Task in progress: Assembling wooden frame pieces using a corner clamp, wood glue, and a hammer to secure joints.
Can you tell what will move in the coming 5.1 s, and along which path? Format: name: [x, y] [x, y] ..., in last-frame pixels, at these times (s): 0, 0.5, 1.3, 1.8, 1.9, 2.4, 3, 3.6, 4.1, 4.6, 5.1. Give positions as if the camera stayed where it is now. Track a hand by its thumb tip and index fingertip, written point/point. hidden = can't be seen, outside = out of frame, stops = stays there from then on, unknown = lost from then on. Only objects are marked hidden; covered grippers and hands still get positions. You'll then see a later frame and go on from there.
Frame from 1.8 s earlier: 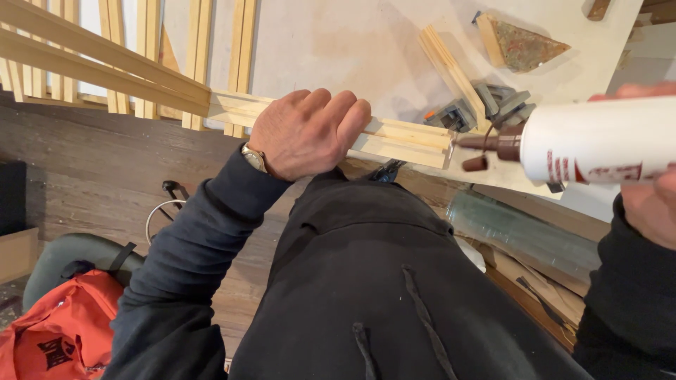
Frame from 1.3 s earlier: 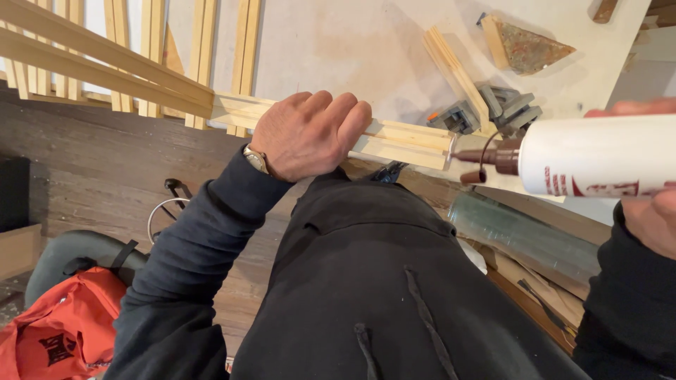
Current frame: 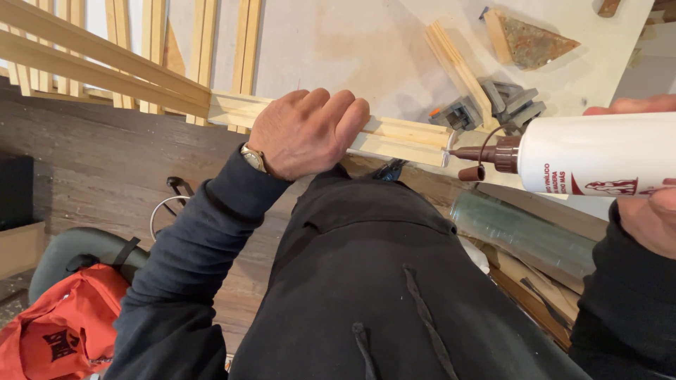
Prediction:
white glue bottle: [591, 155] [593, 153] [586, 129] [588, 95] [540, 71] outside outside outside stops
L-shaped wooden frame half: [230, 117] [229, 121] [193, 127] [127, 111] [90, 114] [52, 114] outside outside [533, 66] [557, 64] [515, 59]
L-shaped wooden frame half: [232, 101] [233, 104] [220, 110] [198, 124] [185, 146] [154, 186] [161, 111] [302, 92] [357, 116] [379, 106] [388, 85]
grey metal corner clamp: [499, 107] [499, 107] [499, 107] [499, 107] [499, 107] [499, 107] [499, 107] [521, 94] [553, 118] [548, 112] [545, 112]
short mitred wooden strip: [461, 72] [461, 72] [461, 72] [461, 72] [461, 72] [461, 72] [461, 72] [450, 87] [475, 112] [480, 133] [488, 140]
left hand: [355, 116]/[349, 110] [352, 118]/[348, 112] [341, 120]/[336, 114] [309, 120]/[306, 114] [289, 137]/[286, 132] [242, 169]/[237, 158] [248, 117]/[249, 109] [373, 133]/[381, 123] [417, 146]/[426, 140] [442, 136]/[447, 130] [455, 127]/[455, 112]
right hand: [634, 190]/[632, 116] [644, 184]/[638, 119] [647, 165]/[628, 96] [659, 77]/[620, 60] [579, 67]/[525, 63] outside outside [456, 124]/[467, 104] [465, 135]/[482, 113] [479, 152]/[491, 135] [506, 167]/[528, 151]

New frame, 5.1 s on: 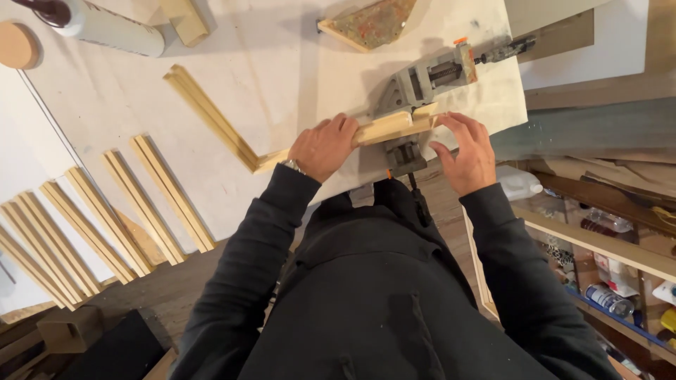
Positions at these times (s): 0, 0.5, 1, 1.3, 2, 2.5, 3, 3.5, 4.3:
L-shaped wooden frame half: [270, 165] [287, 154] [303, 154] [303, 141] stops
L-shaped wooden frame half: [270, 157] [280, 152] [290, 152] [291, 146] [365, 84] [541, 88] outside [405, 6] [405, 24]
short mitred wooden strip: [396, 132] [388, 136] [389, 133] [385, 135] stops
paint-stained triangular block: [372, 23] [372, 23] [372, 23] [372, 23] [372, 23] [381, 29] [301, 25] [210, 152] [213, 152]
left hand: [358, 143]/[348, 130] [373, 141]/[355, 129] [381, 143]/[361, 129] [358, 126]/[335, 121] [226, 81]/[247, 73] [380, 71]/[360, 28] [311, 63]/[274, 12] [232, 175]/[189, 157] [323, 103]/[321, 88]
right hand: [432, 144]/[440, 118] [426, 130]/[423, 119] [427, 129]/[425, 117] [430, 126]/[426, 116] [391, 157]/[397, 115] [488, 131]/[488, 114] [513, 58]/[507, 43] [410, 31]/[410, 28] [403, 36]/[403, 35]

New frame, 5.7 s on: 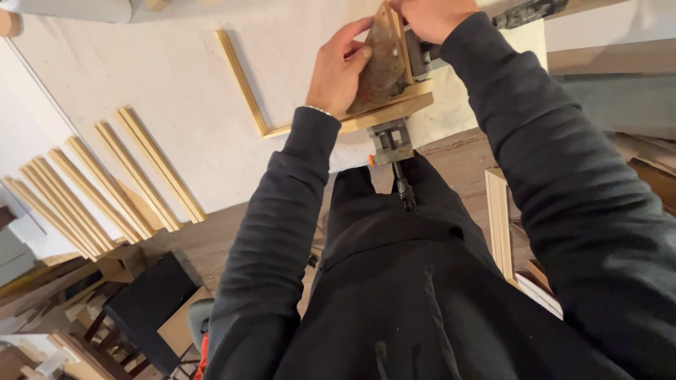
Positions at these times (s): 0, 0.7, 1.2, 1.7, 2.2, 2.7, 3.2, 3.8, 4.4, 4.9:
L-shaped wooden frame half: [277, 132] [277, 132] [251, 123] [253, 127] [260, 141] stops
L-shaped wooden frame half: [399, 26] [391, 4] [389, 4] outside stops
short mitred wooden strip: [387, 114] [387, 114] [387, 114] [362, 118] [365, 118] [368, 117] [399, 110] stops
paint-stained triangular block: [384, 65] [383, 70] [377, 67] [370, 69] [370, 69] [372, 67] [366, 77] [366, 77] [378, 69] [377, 71]
left hand: [366, 53]/[370, 22] [372, 56]/[370, 34] [356, 96]/[347, 74] [300, 137]/[308, 119] [318, 136]/[314, 94] [357, 93]/[345, 75] [313, 148]/[292, 104] [322, 136]/[298, 119] [393, 99]/[381, 45] [389, 123]/[387, 74]
right hand: [396, 3]/[395, 9] [398, 7]/[403, 11] [404, 18]/[410, 14] [386, 123]/[393, 80] [392, 121]/[393, 96] [385, 121]/[387, 96] [404, 177]/[417, 159] [394, 199]/[408, 184] [390, 192]/[409, 187] [397, 190]/[411, 188]

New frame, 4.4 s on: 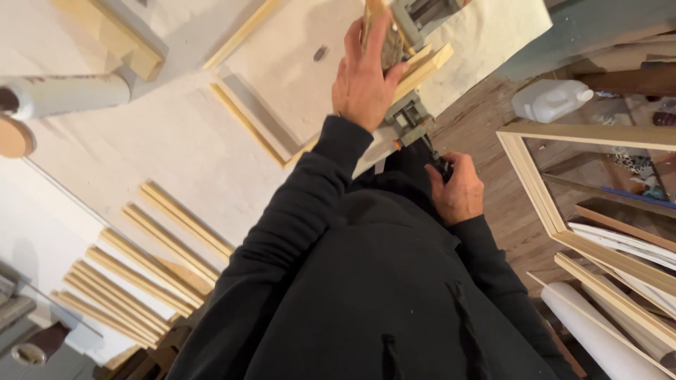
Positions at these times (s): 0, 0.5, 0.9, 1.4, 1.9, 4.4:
paint-stained triangular block: [382, 42] [382, 44] [385, 41] [382, 39] [393, 31] [421, 17]
left hand: [406, 67]/[380, 14] [409, 92]/[394, 42] [413, 90]/[396, 42] [411, 88]/[395, 43] [405, 72]/[356, 25] outside
right hand: [428, 165]/[447, 154] [435, 162]/[449, 156] [444, 149]/[443, 158] [439, 144]/[435, 159] [421, 157]/[436, 167] outside

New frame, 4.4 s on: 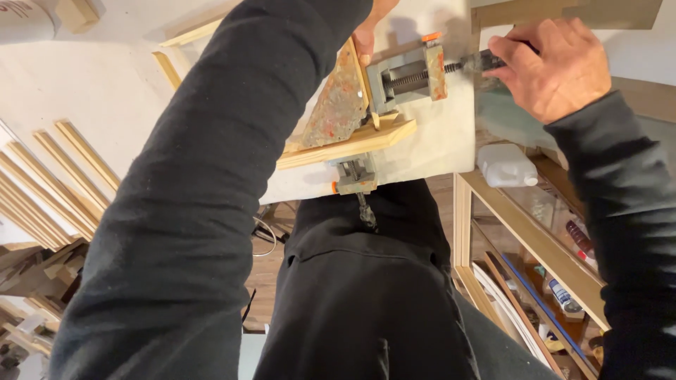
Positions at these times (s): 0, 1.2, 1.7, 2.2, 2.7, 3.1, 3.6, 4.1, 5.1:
L-shaped wooden frame half: [283, 158] [283, 158] [283, 158] [283, 158] [283, 158] [283, 158] [193, 143] [189, 143] [187, 140]
grey metal corner clamp: [380, 100] [380, 100] [380, 100] [380, 100] [370, 94] [366, 88] stops
short mitred wooden strip: [351, 147] [351, 147] [351, 147] [351, 147] [351, 147] [351, 147] [351, 147] [351, 147] [325, 147]
paint-stained triangular block: [340, 103] [340, 103] [340, 103] [325, 97] [323, 96] [313, 104] [328, 97] stops
right hand: [492, 75]/[500, 48] [494, 78]/[505, 89] [487, 80]/[489, 71] [488, 70]/[496, 66] [472, 90]/[487, 52] [452, 191]/[462, 191] [364, 216]/[356, 215] [351, 209]/[359, 221] [324, 168]/[365, 136]

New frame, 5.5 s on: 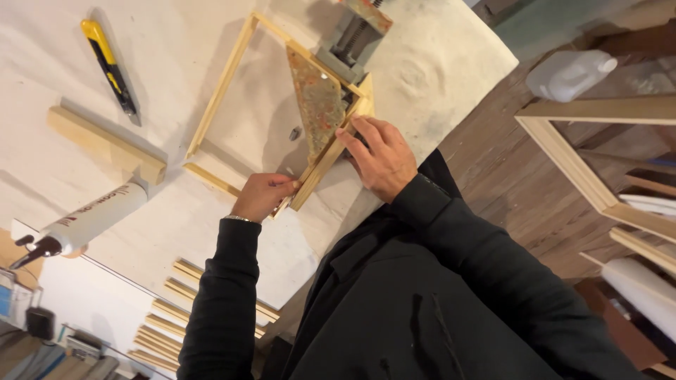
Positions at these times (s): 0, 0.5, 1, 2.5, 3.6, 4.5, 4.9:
L-shaped wooden frame half: [245, 197] [247, 204] [251, 202] [245, 202] [298, 213] stops
short mitred wooden strip: [330, 158] [343, 153] stops
small strip of metal nails: [295, 134] [295, 134] [295, 134] [295, 134] [310, 172] [429, 173] [409, 184]
left hand: [296, 185]/[296, 192] [289, 186]/[291, 191] [292, 185]/[295, 188] [295, 185]/[295, 194] [308, 184]/[303, 178] [417, 206]/[412, 195] [398, 212]/[390, 204]
right hand: [349, 157]/[341, 129] [412, 173]/[409, 182] [402, 177]/[422, 175] [395, 191]/[412, 195] [399, 190]/[420, 191] [436, 178]/[428, 171] [414, 190]/[408, 193]

